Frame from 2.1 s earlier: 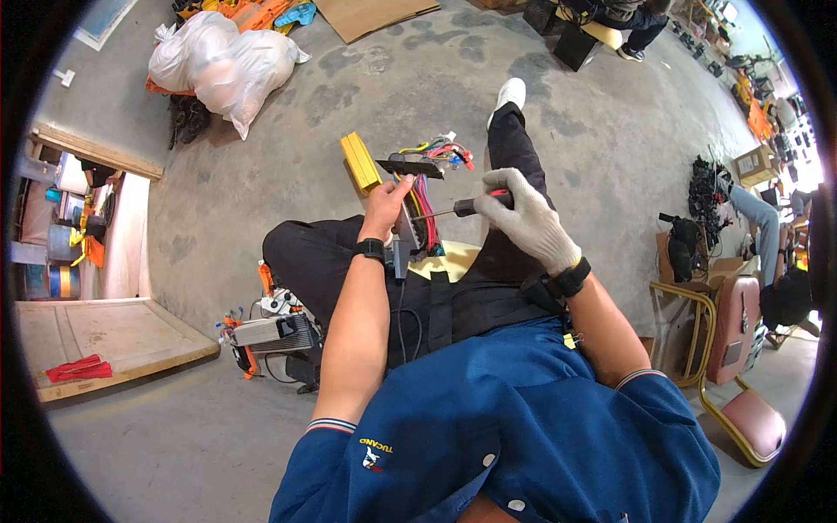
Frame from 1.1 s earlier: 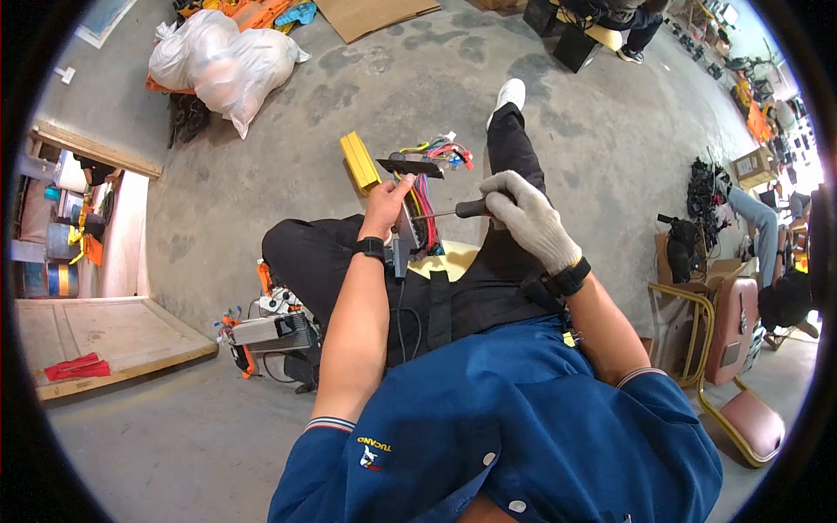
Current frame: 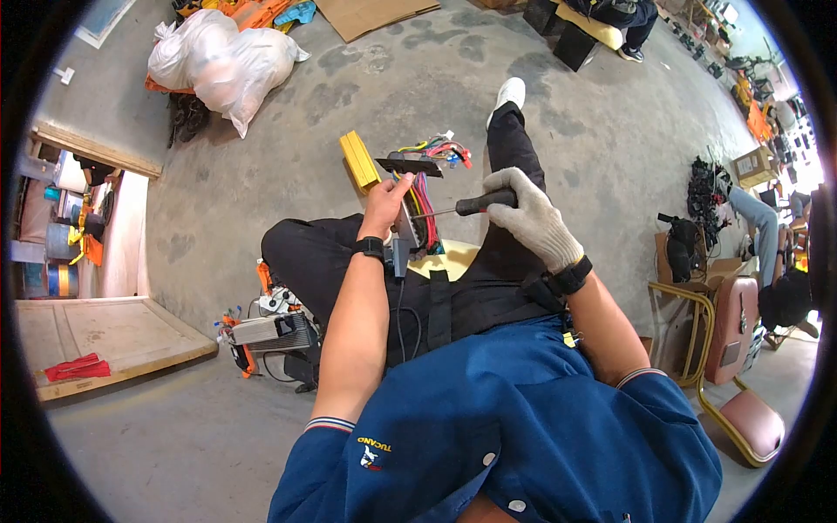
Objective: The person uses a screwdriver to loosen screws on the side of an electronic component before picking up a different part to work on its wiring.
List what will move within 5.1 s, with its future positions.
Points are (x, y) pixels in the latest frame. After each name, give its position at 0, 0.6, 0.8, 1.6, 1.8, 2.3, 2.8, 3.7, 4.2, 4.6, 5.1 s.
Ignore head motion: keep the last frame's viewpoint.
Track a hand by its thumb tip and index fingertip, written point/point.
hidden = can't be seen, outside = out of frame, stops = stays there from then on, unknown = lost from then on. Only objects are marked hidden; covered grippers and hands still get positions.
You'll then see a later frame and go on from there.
black and red screwdriver: (467, 207) (468, 207) (467, 208) (469, 210) (467, 206) (468, 209) (469, 210) (469, 209) (479, 207) (497, 189) (473, 191)
right hand: (493, 197)/(495, 185) (492, 199)/(493, 188) (493, 200)/(493, 186) (494, 204)/(494, 191) (494, 199)/(493, 185) (494, 198)/(495, 187) (497, 200)/(493, 193) (495, 203)/(494, 189) (509, 197)/(507, 187) (520, 176)/(518, 174) (482, 179)/(485, 180)

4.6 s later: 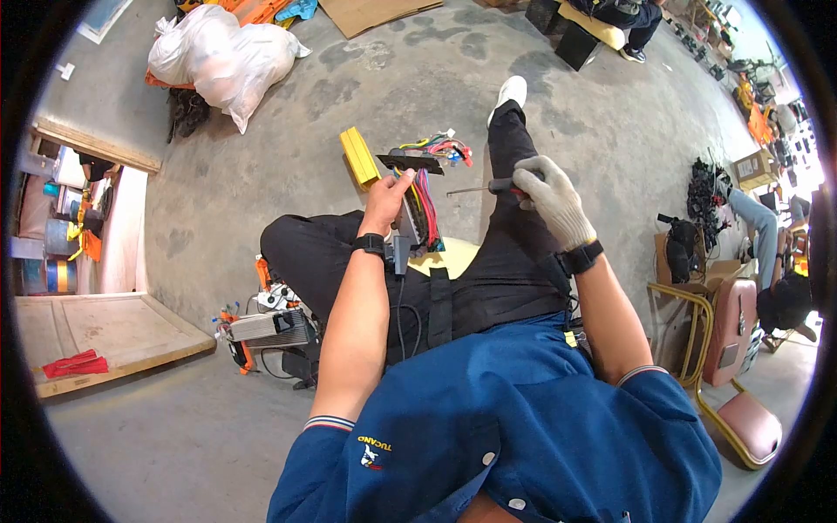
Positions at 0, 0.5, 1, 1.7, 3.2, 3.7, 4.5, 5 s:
black and red screwdriver: (498, 187) (474, 189) (474, 183) (466, 174) (460, 177) (468, 181) (460, 186) (460, 187)
controller circuit board with colorful wires: (420, 197) (417, 199) (416, 198) (414, 198) (400, 201) (403, 197) stops
left hand: (411, 170)/(407, 192) (407, 171)/(404, 193) (406, 170)/(405, 193) (402, 170)/(402, 192) (375, 176)/(386, 179) (383, 174)/(391, 178) (391, 171)/(399, 181) (393, 171)/(399, 184)
right hand: (522, 175)/(520, 172) (483, 177)/(486, 178) (485, 174)/(487, 173) (481, 165)/(477, 173) (486, 164)/(481, 168) (493, 169)/(489, 170) (485, 175)/(479, 173) (485, 174)/(479, 173)

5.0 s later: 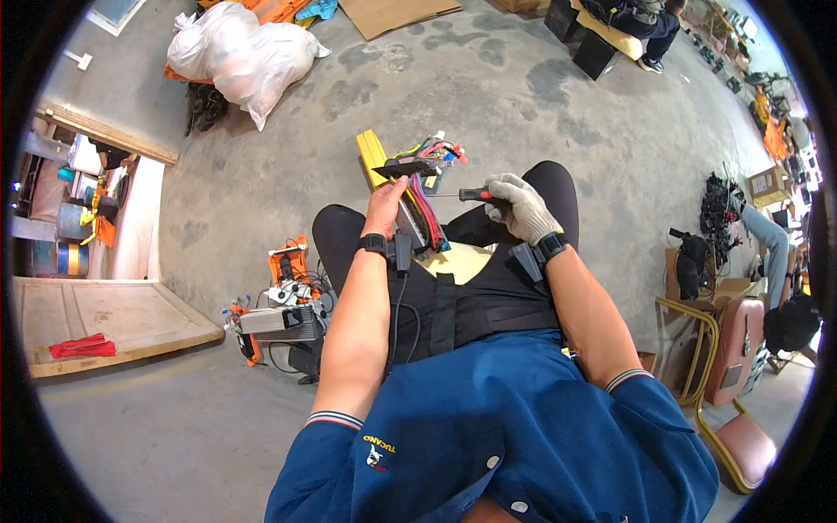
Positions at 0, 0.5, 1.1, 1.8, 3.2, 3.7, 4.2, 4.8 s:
controller circuit board with colorful wires: (417, 203) (418, 202) (437, 205) (438, 206) (399, 184) (401, 183) (409, 188) (414, 192)
left hand: (404, 176)/(410, 189) (403, 174)/(410, 189) (432, 187)/(425, 191) (438, 198)/(440, 208) (382, 175)/(402, 181) (384, 176)/(404, 180) (397, 179)/(407, 181) (388, 174)/(411, 185)
right hand: (494, 183)/(488, 182) (491, 187)/(484, 188) (437, 217)/(439, 209) (445, 207)/(444, 205) (491, 185)/(488, 187) (500, 179)/(497, 181) (502, 178)/(497, 176) (505, 172)/(502, 177)

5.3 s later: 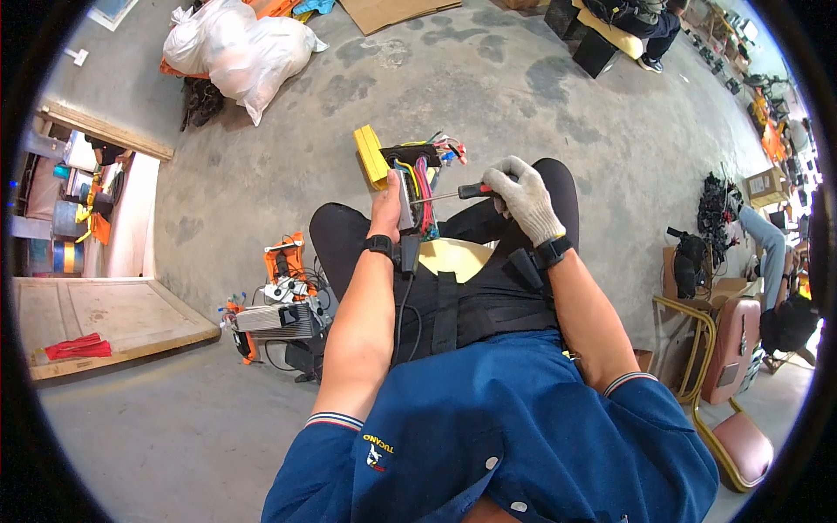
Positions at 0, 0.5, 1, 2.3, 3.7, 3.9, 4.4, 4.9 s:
right hand: (491, 176)/(491, 180) (487, 175)/(490, 180) (484, 174)/(489, 178) (480, 195)/(484, 183) (496, 185)/(493, 184) stops

